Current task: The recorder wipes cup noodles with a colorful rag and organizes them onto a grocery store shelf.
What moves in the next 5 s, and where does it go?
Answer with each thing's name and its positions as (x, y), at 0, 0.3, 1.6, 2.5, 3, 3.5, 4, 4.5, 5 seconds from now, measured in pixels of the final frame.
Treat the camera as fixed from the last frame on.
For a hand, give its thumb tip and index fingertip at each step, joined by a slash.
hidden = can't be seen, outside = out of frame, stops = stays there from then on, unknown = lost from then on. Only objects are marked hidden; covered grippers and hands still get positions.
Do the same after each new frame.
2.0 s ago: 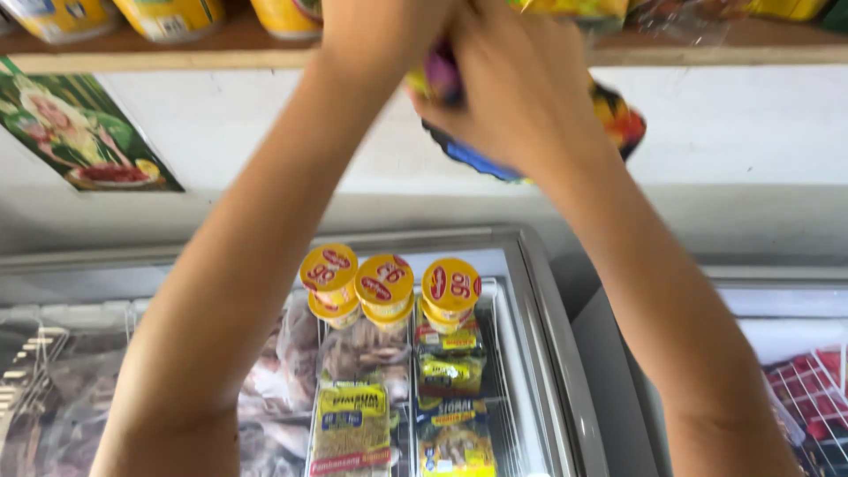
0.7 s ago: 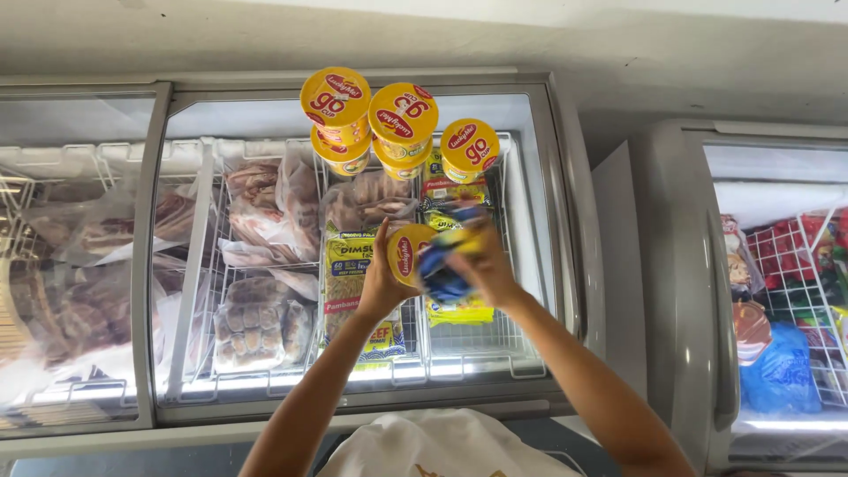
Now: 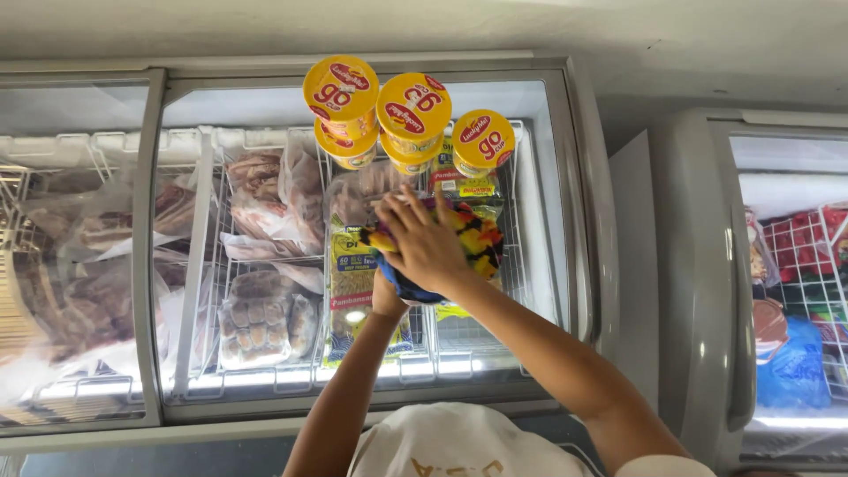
colorful rag: (440, 248) (425, 247) (439, 249) (456, 270) (497, 226) (526, 282) (464, 306) (461, 323) (474, 330)
yellow Batchoy noodle cup: hidden hidden (424, 274) (428, 272) (431, 270) (429, 268) (438, 288) (448, 312) (461, 343)
left hand: (423, 268)/(410, 239) (420, 267)/(400, 236) (437, 277)/(411, 238) (429, 272)/(418, 245) (447, 303)/(393, 237) (444, 283)/(433, 238) (435, 308)/(426, 258) (435, 309)/(445, 269) (453, 348)/(455, 286)
right hand: (381, 249)/(381, 203) (377, 295)/(361, 256) (400, 212)/(417, 215) (404, 264)/(406, 244) (536, 189)/(503, 184) (547, 276)/(528, 243) (444, 356)/(458, 309) (441, 334)/(466, 286) (457, 328)/(461, 283)

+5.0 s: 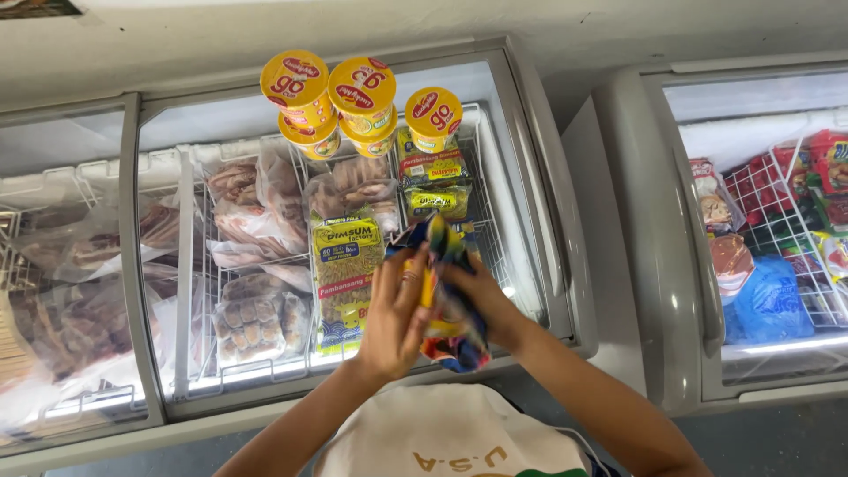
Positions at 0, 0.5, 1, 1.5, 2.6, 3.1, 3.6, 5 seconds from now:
colorful rag: (448, 291) (450, 305) (451, 317) (445, 302) (441, 312) (450, 313) (492, 238) (483, 236)
yellow Batchoy noodle cup: (427, 291) (436, 305) (433, 304) (417, 294) (428, 301) (430, 267) (405, 277) (436, 310)
left hand: (421, 298)/(419, 247) (428, 328)/(432, 274) (415, 287)/(429, 246) (408, 301)/(407, 250) (450, 331)/(446, 274) (446, 298)/(406, 254) (388, 286)/(384, 237) (391, 274)/(444, 273)
right hand: (430, 289)/(432, 252) (424, 313)/(431, 257) (442, 277)/(439, 258) (427, 306)/(426, 265) (456, 267)/(419, 271) (469, 251)/(429, 248) (503, 228)/(478, 230) (474, 243)/(460, 230)

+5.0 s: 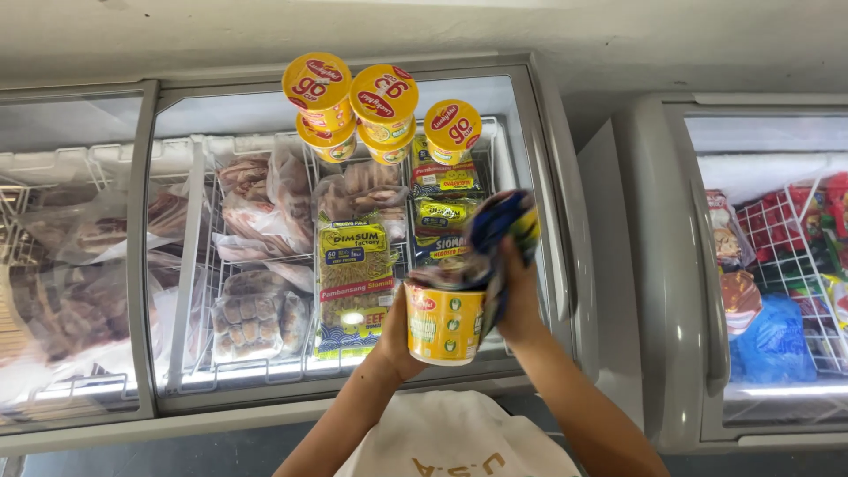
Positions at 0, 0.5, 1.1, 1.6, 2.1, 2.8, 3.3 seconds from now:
colorful rag: (501, 245) (483, 311) (450, 307) outside outside outside hidden
yellow Batchoy noodle cup: (445, 314) (406, 288) (425, 218) outside outside outside hidden
left hand: (404, 274)/(456, 278) (357, 266)/(406, 265) (426, 244)/(386, 203) outside outside outside unknown
right hand: (491, 251)/(478, 237) (483, 285)/(480, 286) (447, 289)/(463, 226) outside outside outside unknown

